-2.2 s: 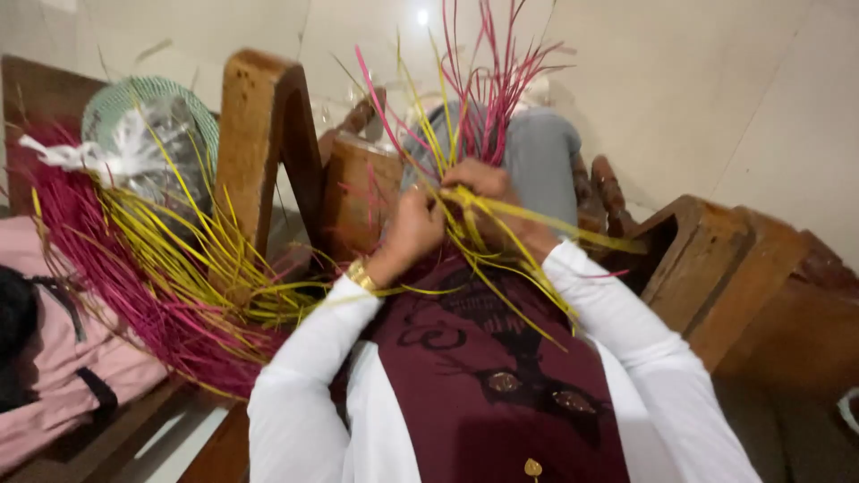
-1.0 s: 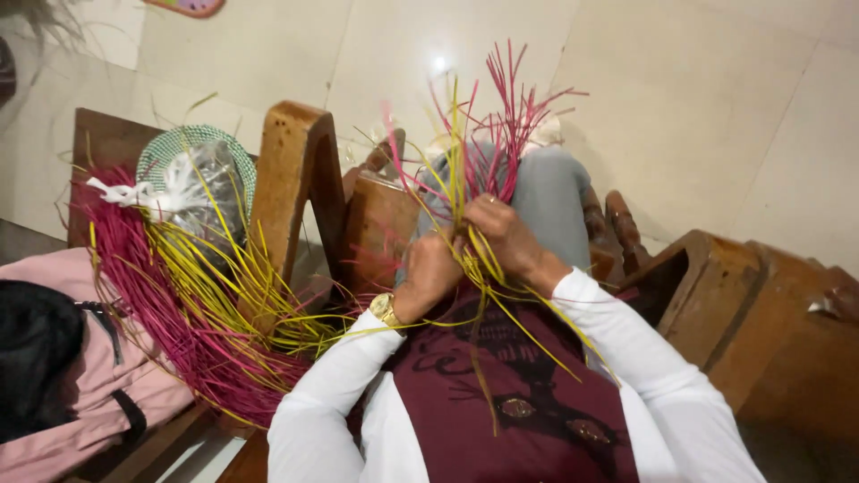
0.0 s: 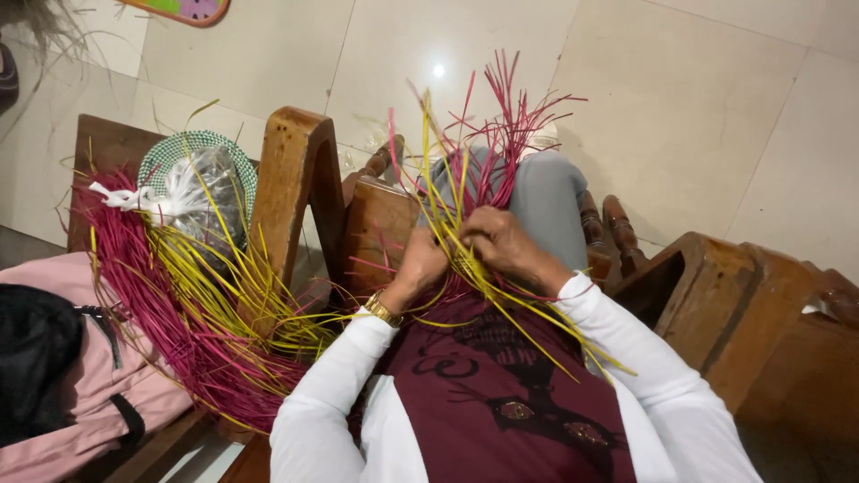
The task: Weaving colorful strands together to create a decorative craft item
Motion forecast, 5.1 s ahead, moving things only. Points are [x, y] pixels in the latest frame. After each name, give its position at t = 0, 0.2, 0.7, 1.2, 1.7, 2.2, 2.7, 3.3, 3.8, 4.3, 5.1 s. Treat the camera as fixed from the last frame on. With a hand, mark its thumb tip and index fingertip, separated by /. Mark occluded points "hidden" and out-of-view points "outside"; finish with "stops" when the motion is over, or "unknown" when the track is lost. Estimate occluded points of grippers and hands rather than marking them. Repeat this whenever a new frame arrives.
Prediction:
left hand: [459, 233]/[463, 233] [464, 240]/[464, 240] [463, 235]/[456, 228] [476, 238]/[465, 235] [451, 210]/[447, 210] [443, 237]/[441, 235] [450, 226]/[445, 243] [453, 225]/[452, 239] [459, 227]/[459, 234] [458, 231]/[458, 234] [445, 245]/[442, 243]
right hand: [463, 237]/[461, 239] [460, 230]/[461, 232] [461, 232]/[458, 228] [467, 224]/[469, 222] [466, 302]/[460, 254] [474, 304]/[476, 280] [463, 252]/[465, 242] [473, 241]/[475, 245] [479, 261]/[478, 273] [461, 263]/[463, 252] [461, 260]/[460, 249]

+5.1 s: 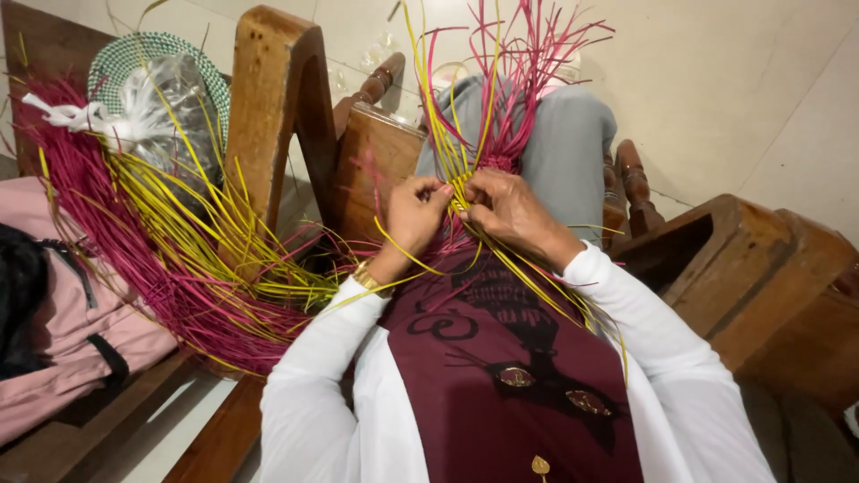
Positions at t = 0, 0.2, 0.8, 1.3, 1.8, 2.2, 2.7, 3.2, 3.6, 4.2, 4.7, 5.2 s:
pink and yellow woven strand piece: [464, 192] [464, 189] [465, 193] [472, 186] [483, 183] [478, 179] [475, 190] [479, 191] [482, 192] [477, 203] [469, 194] [453, 203]
left hand: [449, 191]/[446, 189] [448, 188]/[448, 188] [445, 186]/[450, 187] [443, 181]/[448, 192] [482, 172]/[473, 172] [467, 174]/[463, 174] [469, 174]/[462, 171] [476, 176]/[472, 177] [472, 185]/[468, 179] [470, 190]/[453, 181] [445, 189]/[437, 186] [438, 187]/[443, 194]
right hand: [467, 212]/[467, 200] [467, 203]/[465, 193] [467, 162]/[465, 163] [464, 223]/[466, 228] [467, 238]/[472, 227] [484, 237]/[481, 227] [483, 188]/[480, 185] [485, 178]/[478, 164] [484, 180]/[472, 169] [392, 267]/[389, 268] [495, 182]/[487, 174] [471, 205]/[456, 196]

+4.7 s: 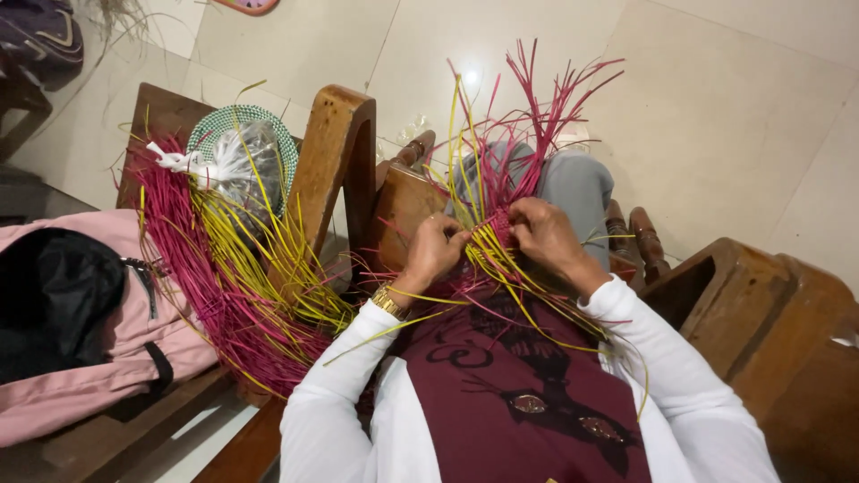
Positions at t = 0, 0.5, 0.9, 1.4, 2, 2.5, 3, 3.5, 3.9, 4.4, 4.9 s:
pink and yellow woven strand piece: [490, 236] [475, 242] [476, 246] [480, 247] [486, 245] [487, 253] [489, 242] [485, 251] [490, 240] stops
left hand: [469, 232]/[462, 229] [462, 231]/[467, 237] [463, 231]/[468, 237] [463, 236]/[468, 237] [470, 243]/[473, 244] [474, 243]/[477, 241] [475, 239]/[482, 232] [472, 235]/[480, 235] [484, 233]/[484, 228] [476, 238]/[485, 238] [478, 234]/[486, 231]
right hand: [513, 225]/[506, 217] [491, 241]/[478, 233] [482, 248]/[477, 236] [474, 235]/[470, 229] [472, 238]/[472, 234] [489, 240]/[478, 243] [519, 203]/[523, 210] [487, 266]/[478, 244] [483, 223]/[486, 218] [492, 239]/[489, 230] [487, 229]/[489, 226]

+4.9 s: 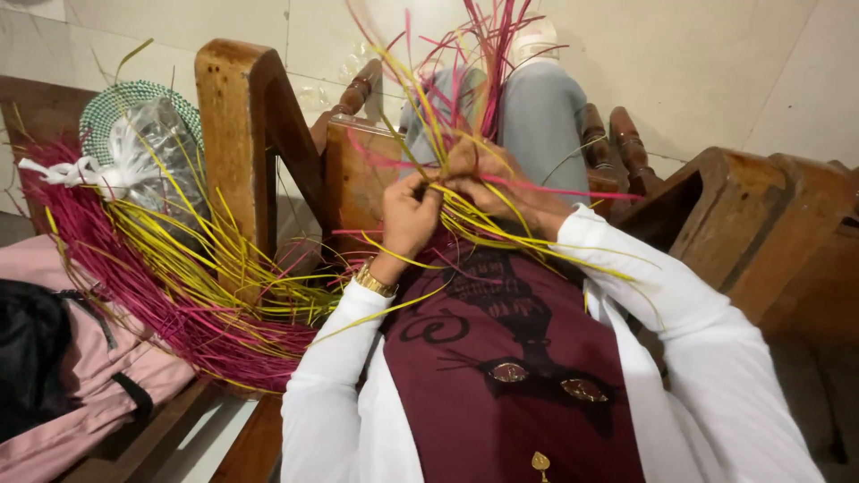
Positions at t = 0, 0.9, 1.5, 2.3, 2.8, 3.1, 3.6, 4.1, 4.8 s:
pink and yellow woven strand piece: [452, 196] [454, 194] [457, 189] [460, 191] stops
left hand: [435, 186]/[443, 182] [443, 179]/[448, 185] [442, 175]/[445, 180] [452, 171]/[453, 173] [455, 177]/[462, 175] [463, 167]/[464, 165] [453, 162]/[453, 170] [452, 162]/[432, 157] [463, 163]/[444, 177]
right hand: [441, 185]/[442, 180] [464, 197]/[444, 181] [452, 177]/[461, 175] [457, 180]/[453, 176] [458, 165]/[458, 165] [466, 162]/[469, 161] [462, 202]/[446, 217] [471, 234]/[461, 242] [471, 170]/[467, 151]

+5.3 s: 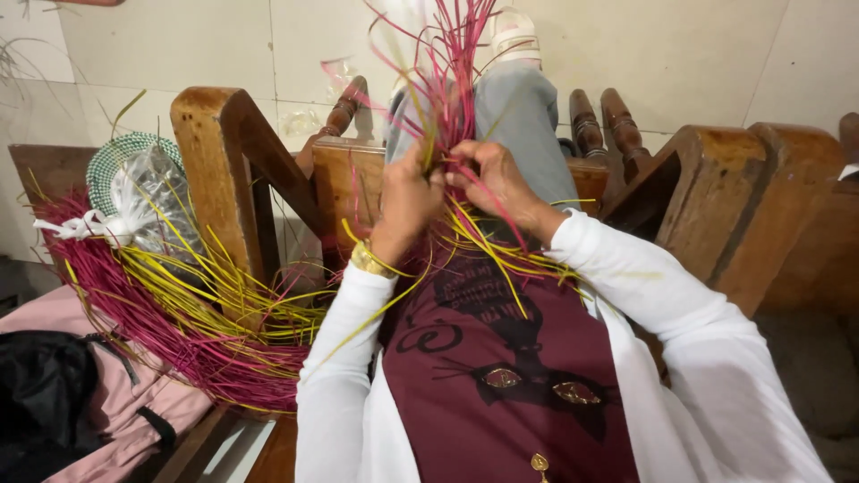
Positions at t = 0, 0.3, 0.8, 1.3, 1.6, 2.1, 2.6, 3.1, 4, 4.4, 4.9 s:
left hand: [438, 172]/[439, 154] [451, 161]/[439, 161] [424, 173]/[427, 173] [432, 181]/[430, 175] [432, 173]/[426, 179] [426, 171]/[434, 172] [432, 175]/[431, 180] [434, 167]/[433, 177] [435, 171]/[434, 169] [438, 175]/[435, 178] [442, 161]/[431, 164]
right hand: [440, 180]/[438, 167] [400, 308]/[393, 296] [453, 189]/[449, 172] [428, 159]/[435, 164] [438, 164]/[441, 166] [452, 205]/[429, 180] [445, 172]/[433, 169] [457, 196]/[443, 184] [462, 208]/[455, 215] [450, 172]/[438, 154] [402, 277]/[389, 266]

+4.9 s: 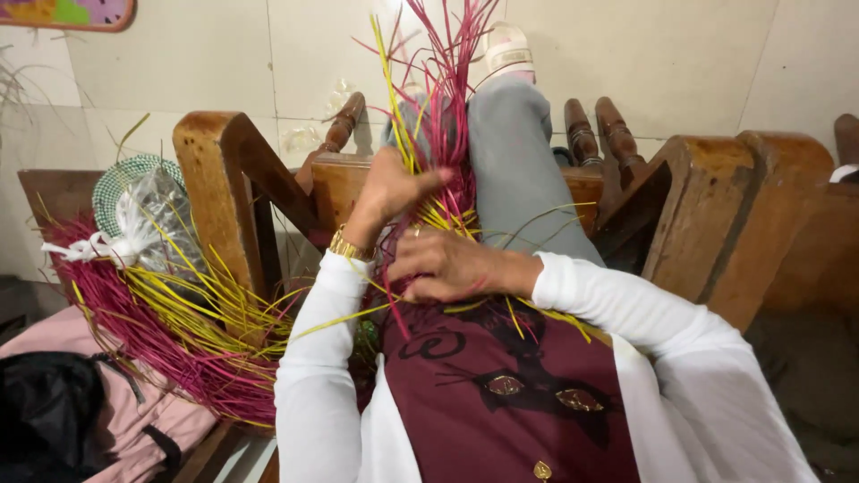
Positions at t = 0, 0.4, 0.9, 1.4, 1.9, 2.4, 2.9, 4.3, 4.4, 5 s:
left hand: [439, 173]/[428, 176] [423, 178]/[423, 186] [422, 178]/[426, 186] [428, 198]/[428, 190] [431, 183]/[426, 182] [433, 180]/[428, 185] [433, 182]/[435, 182] [423, 175]/[420, 180] stops
right hand: [401, 288]/[388, 277] [448, 189]/[435, 167] [433, 196]/[425, 189] [432, 181]/[438, 180] [436, 171]/[430, 163] [434, 177]/[434, 175] [445, 172]/[444, 177] [443, 233]/[439, 232] [442, 212]/[435, 211] [461, 241]/[456, 234]

